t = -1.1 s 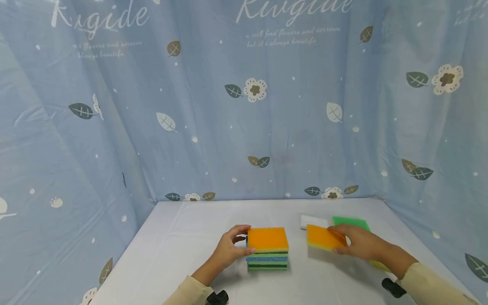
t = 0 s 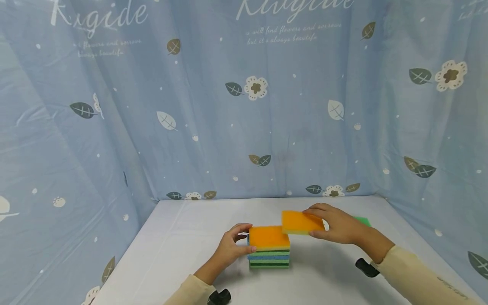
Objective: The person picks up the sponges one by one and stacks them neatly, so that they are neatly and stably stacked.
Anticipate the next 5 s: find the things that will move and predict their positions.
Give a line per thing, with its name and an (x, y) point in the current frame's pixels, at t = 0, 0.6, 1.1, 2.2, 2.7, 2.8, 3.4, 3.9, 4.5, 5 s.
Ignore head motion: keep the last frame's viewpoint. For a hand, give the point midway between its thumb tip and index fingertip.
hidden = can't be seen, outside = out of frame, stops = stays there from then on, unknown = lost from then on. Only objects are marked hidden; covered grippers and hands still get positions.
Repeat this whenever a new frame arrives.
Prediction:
orange-topped sponge: (303, 223) (289, 227) (278, 230) (271, 233) stops

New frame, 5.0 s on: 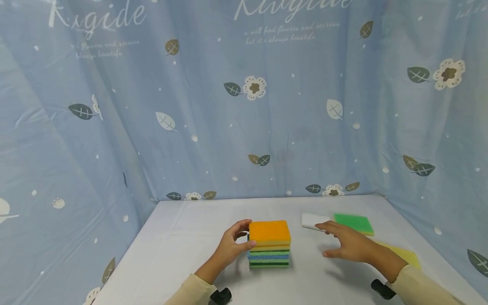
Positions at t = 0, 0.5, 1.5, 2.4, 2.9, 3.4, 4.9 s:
yellow sponge: (402, 257) (402, 257) (391, 255) (391, 253) (375, 242) (360, 234) (322, 217)
right hand: (318, 241) (336, 244) (376, 256) (387, 259) (372, 248) (357, 238) (315, 220)

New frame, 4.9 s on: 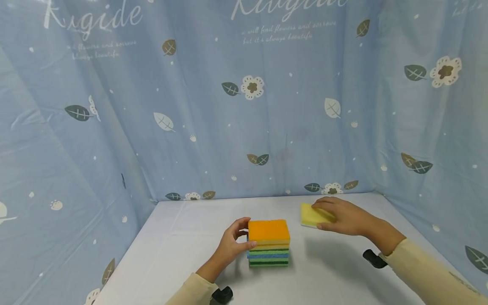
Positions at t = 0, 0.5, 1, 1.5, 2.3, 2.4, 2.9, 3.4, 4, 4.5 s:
yellow sponge: (319, 216) (307, 214) (293, 215) (281, 219) (266, 225) (265, 225) (263, 227) (265, 226) (269, 225) (269, 226)
right hand: (314, 219) (300, 217) (287, 219) (275, 223) (259, 229) (258, 230) (256, 232) (269, 229) (278, 225) (278, 227)

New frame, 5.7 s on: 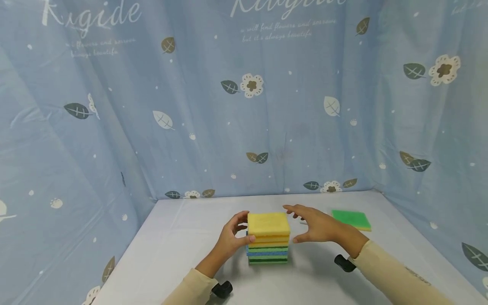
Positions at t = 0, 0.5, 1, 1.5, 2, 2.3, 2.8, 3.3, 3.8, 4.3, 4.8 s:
green-topped yellow sponge: (352, 219) (352, 219) (352, 219) (348, 219) (348, 219) (348, 219) (347, 217) (343, 215) (336, 211) (326, 209) (316, 209)
right hand: (286, 225) (315, 226) (337, 219) (353, 221) (356, 223) (356, 222) (353, 219) (346, 218) (336, 214) (326, 211) (316, 210)

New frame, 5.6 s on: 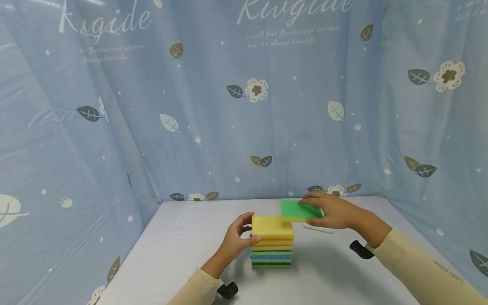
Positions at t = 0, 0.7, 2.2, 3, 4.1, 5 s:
green-topped yellow sponge: (302, 211) (286, 216) (273, 221) stops
right hand: (301, 215) (286, 221) (272, 225) (273, 227) (283, 218) (308, 219)

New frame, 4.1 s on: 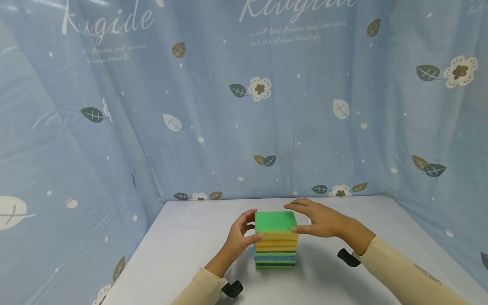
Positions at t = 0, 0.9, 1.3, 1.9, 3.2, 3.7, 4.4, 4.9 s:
white sponge: hidden (317, 219) (320, 222) (321, 222) (300, 199) (290, 206) (278, 219) (279, 219)
right hand: (287, 219) (313, 219) (321, 226) (327, 227) (304, 206) (294, 211) (282, 222) (283, 223)

